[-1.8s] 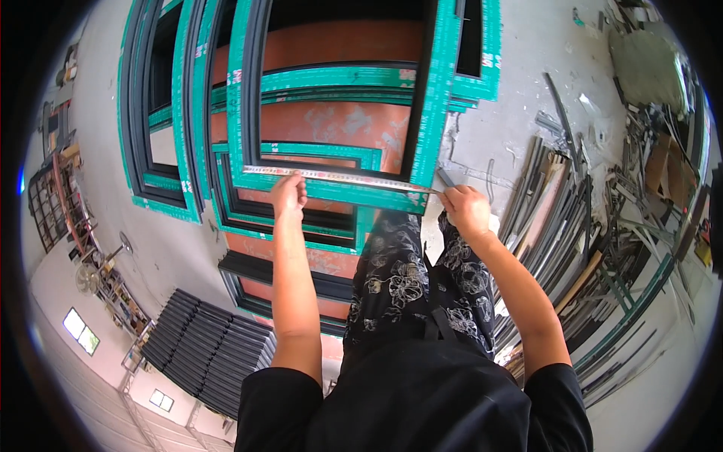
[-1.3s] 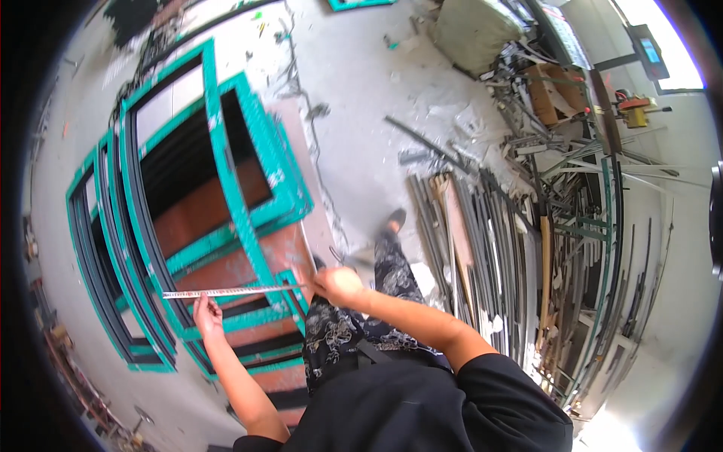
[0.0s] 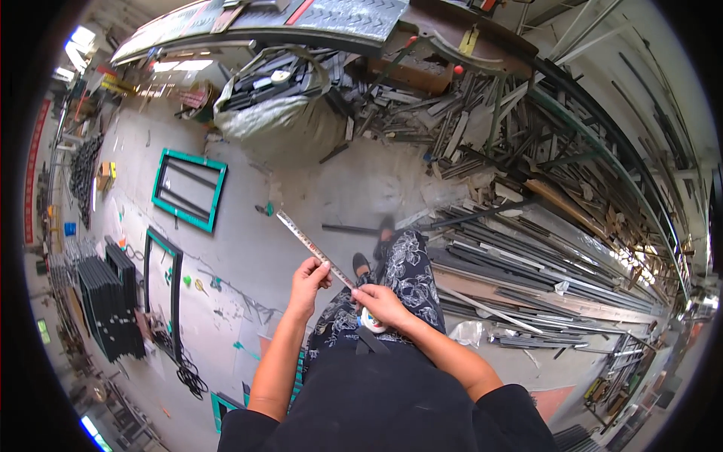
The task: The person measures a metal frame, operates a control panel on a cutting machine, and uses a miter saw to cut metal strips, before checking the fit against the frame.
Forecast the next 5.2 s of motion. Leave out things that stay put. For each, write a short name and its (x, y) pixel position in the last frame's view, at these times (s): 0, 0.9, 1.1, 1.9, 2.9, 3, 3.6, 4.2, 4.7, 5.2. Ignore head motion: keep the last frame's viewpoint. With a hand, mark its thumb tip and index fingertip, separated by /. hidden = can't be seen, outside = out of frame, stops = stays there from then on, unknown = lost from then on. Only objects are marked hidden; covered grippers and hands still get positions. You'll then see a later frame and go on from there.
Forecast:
blue and white tape measure: (372, 321) (414, 111) (402, 70) (351, 51) (348, 48) (347, 48) (353, 47) (350, 55) stops
left hand: (326, 262)/(327, 269) (400, 80)/(408, 89) (404, 47)/(420, 59) (347, 40)/(353, 42) (345, 39)/(350, 40) (343, 39)/(348, 40) (352, 38)/(356, 39) (346, 46)/(351, 45) (348, 47)/(351, 47) (347, 51)/(351, 52)
right hand: (353, 292)/(353, 302) (410, 87)/(401, 95) (410, 52)/(401, 55) outside outside outside outside stops

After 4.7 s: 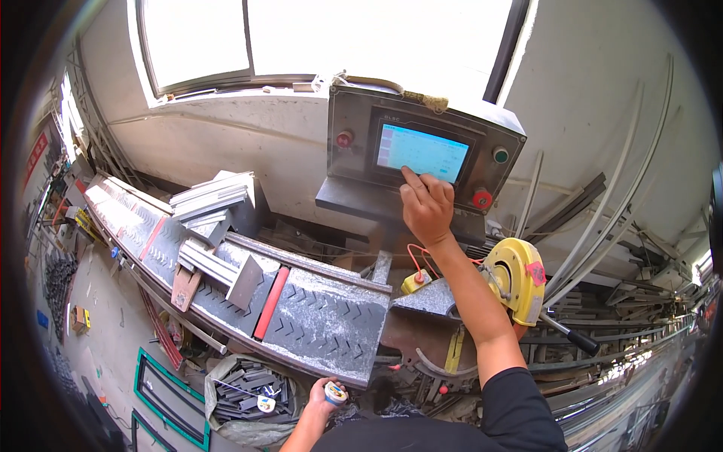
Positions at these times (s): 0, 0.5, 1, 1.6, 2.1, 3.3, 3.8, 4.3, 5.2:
blue and white tape measure: (336, 392) (336, 394) (333, 395) (341, 390) (340, 392) (334, 404) (325, 385) (326, 356) (330, 364)
left hand: (330, 379)/(334, 380) (329, 381)/(334, 382) (327, 381)/(332, 382) (335, 377)/(340, 377) (333, 378)/(340, 380) (336, 390)/(344, 390) (338, 390)/(326, 386) (328, 364)/(317, 346) outside
right hand: (409, 187)/(409, 190) (415, 184)/(416, 186) (441, 202)/(442, 205) (443, 201)/(444, 204) (442, 201)/(442, 198) (403, 415)/(405, 413) (400, 426)/(401, 426) outside outside

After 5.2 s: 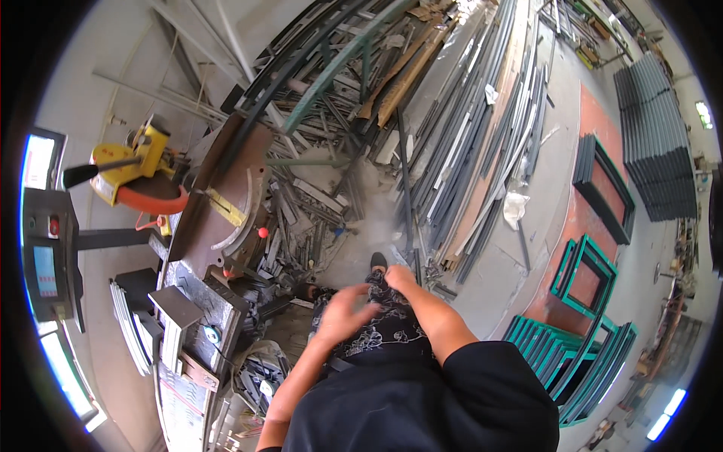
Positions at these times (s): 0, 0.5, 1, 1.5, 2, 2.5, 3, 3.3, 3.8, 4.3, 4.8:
blue and white tape measure: (212, 334) (212, 334) (212, 334) (212, 334) (215, 333) (243, 310) (413, 275) (440, 283) (427, 388) (417, 319) (430, 281)
dark gray metal strip: (404, 181) (404, 181) (404, 181) (404, 181) (404, 181) (404, 181) (404, 181) (404, 181) (404, 181) (393, 178) (403, 195)
left hand: (374, 308)/(365, 288) (452, 330)/(471, 302) (453, 323)/(467, 289) (402, 295)/(397, 274) (234, 331)/(213, 335) (256, 319)/(251, 308) (395, 276)/(393, 276) (413, 270)/(409, 269) (379, 156)/(376, 164) (401, 212)/(392, 215) (407, 215)/(405, 219)
right hand: (388, 274)/(388, 274) (392, 271)/(392, 274) (387, 265)/(386, 268) (391, 259)/(391, 263) (421, 272)/(420, 276) (291, 302)/(296, 290) (387, 290)/(399, 261) (417, 294)/(422, 281) (420, 385)/(415, 387) (417, 322)/(410, 322) (422, 283)/(415, 284)

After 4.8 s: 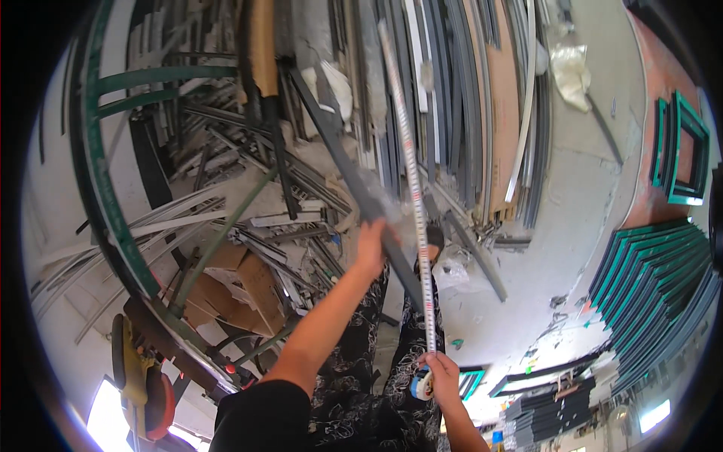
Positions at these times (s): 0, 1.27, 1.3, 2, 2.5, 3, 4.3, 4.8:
blue and white tape measure: (423, 385) outside outside outside outside outside outside outside
dark gray metal strip: (357, 190) (165, 282) (163, 284) (177, 271) (183, 278) (182, 290) (183, 282) (180, 287)
left hand: (382, 218)/(384, 224) (218, 376)/(225, 371) (212, 374)/(219, 369) (196, 342)/(204, 339) (185, 331)/(200, 321) (177, 337)/(195, 333) (184, 321)/(194, 324) (183, 327)/(192, 330)
right hand: (428, 357)/(419, 360) outside outside outside/(351, 451) (347, 449)/(361, 445) (342, 448)/(344, 428) (349, 435)/(351, 422) (345, 437)/(346, 424)

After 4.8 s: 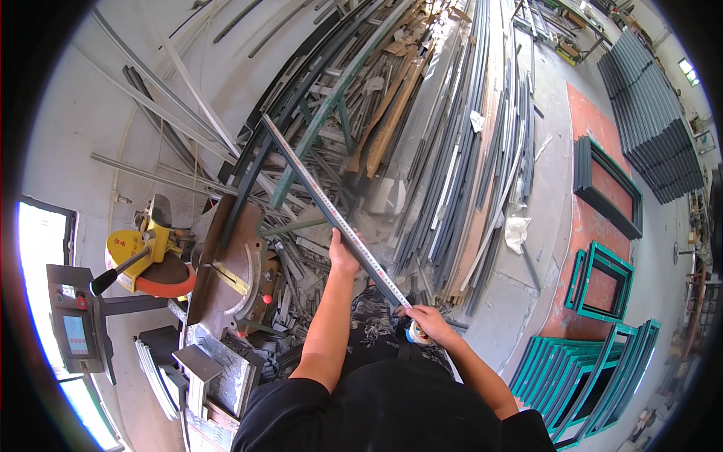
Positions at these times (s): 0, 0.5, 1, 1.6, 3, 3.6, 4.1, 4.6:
blue and white tape measure: (416, 332) (416, 333) (418, 332) (423, 331) (422, 331) (441, 300) (387, 302) (283, 238)
dark gray metal strip: (330, 215) (330, 215) (330, 215) (332, 217) (332, 215) (281, 212) (251, 260) (268, 278)
right hand: (407, 310)/(400, 314) (408, 311)/(400, 316) (408, 311)/(402, 316) (412, 310)/(406, 314) (414, 310)/(408, 315) (449, 267)/(432, 279) (377, 278)/(367, 292) (270, 234)/(274, 230)

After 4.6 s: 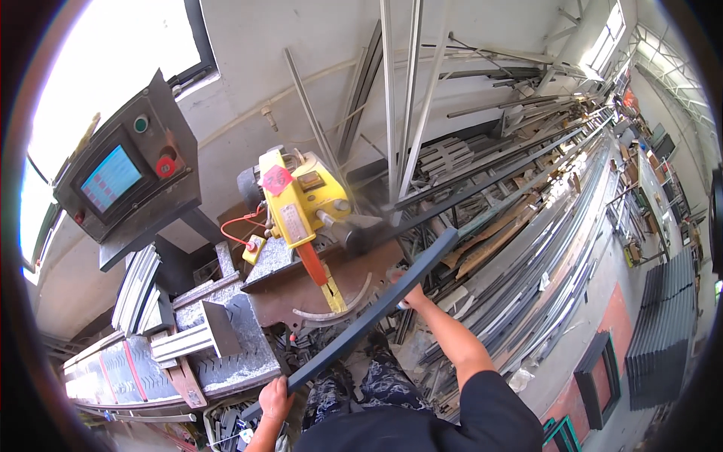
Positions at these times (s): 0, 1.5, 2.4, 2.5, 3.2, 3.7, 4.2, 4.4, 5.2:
blue and white tape measure: (400, 289) (411, 318) (300, 378) (290, 382) (298, 359) hidden hidden hidden hidden
dark gray metal strip: (373, 314) (320, 298) (292, 276) stops
yellow miter saw head: (296, 209) (296, 209) (296, 209) (296, 209) (296, 209) (296, 209) (297, 204) (310, 226) (353, 254)
left hand: (293, 394)/(285, 380) (301, 321)/(297, 308) (265, 306)/(255, 300) stops
right hand: (392, 278)/(394, 277) (407, 317)/(410, 306) (284, 361)/(288, 369) (274, 367)/(277, 372) (294, 359)/(297, 354) (366, 320)/(364, 317) (308, 260)/(310, 226) (350, 318)/(348, 262) (395, 352)/(400, 347)

